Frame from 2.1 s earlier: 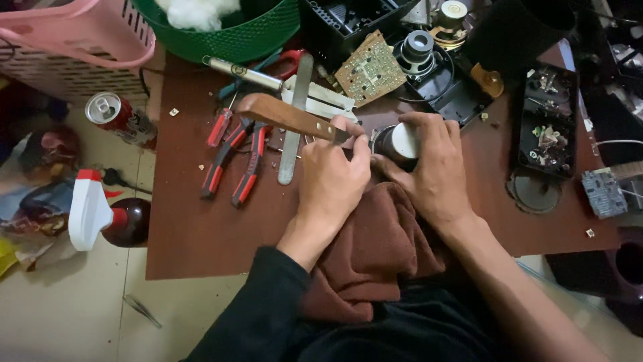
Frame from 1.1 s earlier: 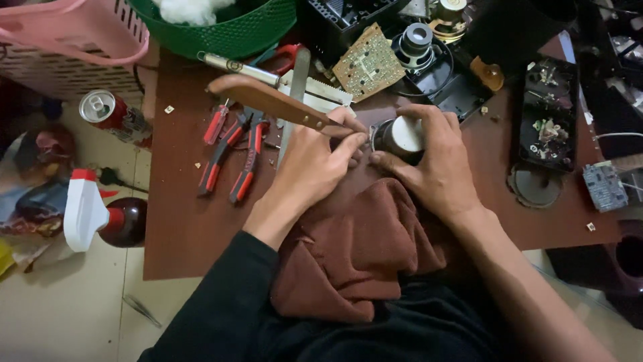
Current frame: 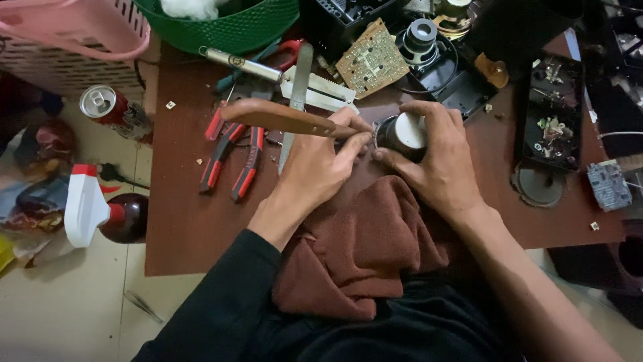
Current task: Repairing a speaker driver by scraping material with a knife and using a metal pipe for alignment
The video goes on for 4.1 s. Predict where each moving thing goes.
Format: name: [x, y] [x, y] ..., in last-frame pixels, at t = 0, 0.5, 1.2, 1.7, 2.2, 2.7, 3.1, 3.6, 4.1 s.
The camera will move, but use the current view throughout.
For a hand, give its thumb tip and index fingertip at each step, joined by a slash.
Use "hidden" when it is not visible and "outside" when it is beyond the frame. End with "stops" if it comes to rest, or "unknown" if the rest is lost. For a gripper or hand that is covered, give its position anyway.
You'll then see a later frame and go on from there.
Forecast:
wooden-handled knife: [301, 123] [304, 126] [320, 154] [318, 149] [320, 152] [321, 152] [326, 164] [327, 155] [316, 150]
left hand: [369, 138]/[372, 136] [369, 140]/[373, 139] [371, 140]/[373, 146] [375, 145]/[373, 145] [375, 149]/[375, 149] [373, 148]/[375, 148] [376, 147]/[374, 147] [372, 152]/[372, 152] [370, 144]/[372, 144]

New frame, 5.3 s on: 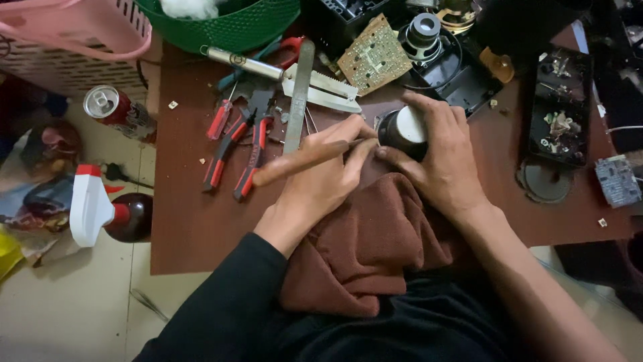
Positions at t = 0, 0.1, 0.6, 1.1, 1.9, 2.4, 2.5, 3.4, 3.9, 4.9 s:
wooden-handled knife: [320, 154] [320, 157] [324, 156] [315, 144] [328, 162] [325, 151] [331, 161] [302, 125] [313, 141] [313, 143]
black speaker driver with silver magnet: [404, 130] [404, 129] [406, 129] [403, 127] [403, 125] [403, 125] [404, 123] [416, 143] stops
right hand: [376, 154]/[406, 93] [376, 154]/[406, 93] [378, 152]/[408, 90] [389, 155]/[409, 87] [388, 153]/[408, 84] [394, 154]/[413, 81] [392, 151]/[413, 79] [407, 163]/[413, 115] [390, 167]/[410, 113] [394, 168]/[405, 113]

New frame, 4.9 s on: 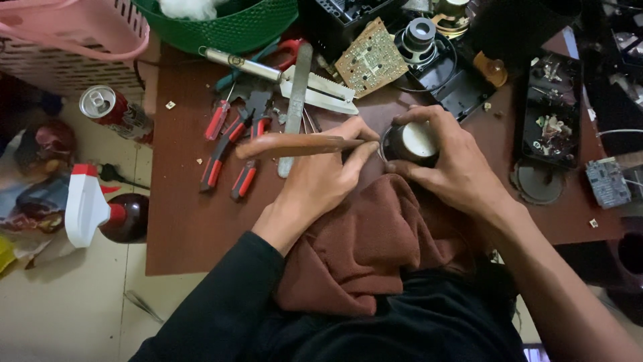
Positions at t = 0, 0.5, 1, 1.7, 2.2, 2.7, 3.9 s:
wooden-handled knife: [311, 145] [309, 138] [298, 112] [303, 117] [304, 120] [303, 124] [300, 120]
black speaker driver with silver magnet: [410, 144] [409, 141] [398, 123] stops
left hand: [377, 148]/[380, 147] [373, 153]/[374, 151] [368, 131]/[367, 125] [362, 131]/[370, 126] [364, 133]/[369, 126] [364, 133]/[366, 129] [362, 136]/[364, 132]
right hand: [391, 170]/[402, 116] [386, 168]/[401, 116] [378, 149]/[402, 91] [375, 145]/[403, 91] stops

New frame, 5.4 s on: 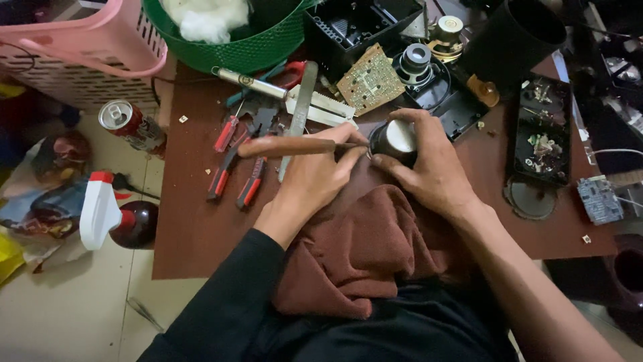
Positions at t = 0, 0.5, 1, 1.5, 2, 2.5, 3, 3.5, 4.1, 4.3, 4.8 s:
wooden-handled knife: [307, 146] [308, 145] [307, 143] [309, 144] [310, 147] [309, 150] [316, 148] [312, 153] [314, 148] [319, 153] [313, 156]

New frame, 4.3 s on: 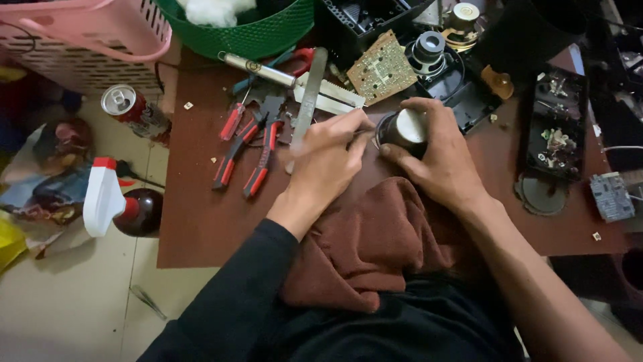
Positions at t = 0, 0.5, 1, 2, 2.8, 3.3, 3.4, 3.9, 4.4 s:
wooden-handled knife: [330, 144] [324, 147] [321, 140] [336, 203] [287, 112] [286, 103] [289, 102] [287, 111] [281, 126]
left hand: [370, 133]/[375, 133] [374, 147]/[375, 146] [375, 149]/[374, 147] [374, 118]/[346, 104] [359, 125]/[368, 125] [364, 124]/[365, 123] [365, 120]/[367, 123] [367, 127]/[368, 127] [370, 133]/[364, 126]

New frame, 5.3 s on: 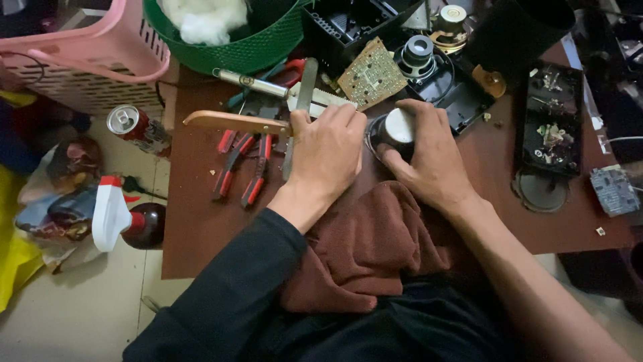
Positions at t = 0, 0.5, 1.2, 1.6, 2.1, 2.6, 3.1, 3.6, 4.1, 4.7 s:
wooden-handled knife: [281, 128] [286, 115] [280, 136] [283, 127] [284, 179] [328, 216] [359, 166] [345, 142] [349, 174] [349, 174]
black speaker driver with silver magnet: [394, 132] [396, 132] [393, 132] [395, 134] [398, 136] stops
left hand: [358, 134]/[360, 129] [358, 135]/[366, 135] [357, 138]/[356, 130] [357, 143]/[367, 137] [354, 160]/[359, 155] [372, 169]/[368, 160] [346, 170]/[352, 163] [337, 153]/[336, 147] [324, 93]/[329, 113] [319, 93]/[333, 120]
right hand: [384, 150]/[400, 104] [384, 148]/[400, 103] [382, 149]/[398, 103] [382, 152]/[400, 105] [383, 153]/[410, 107] [384, 150]/[383, 146] [380, 150]/[402, 109] stops

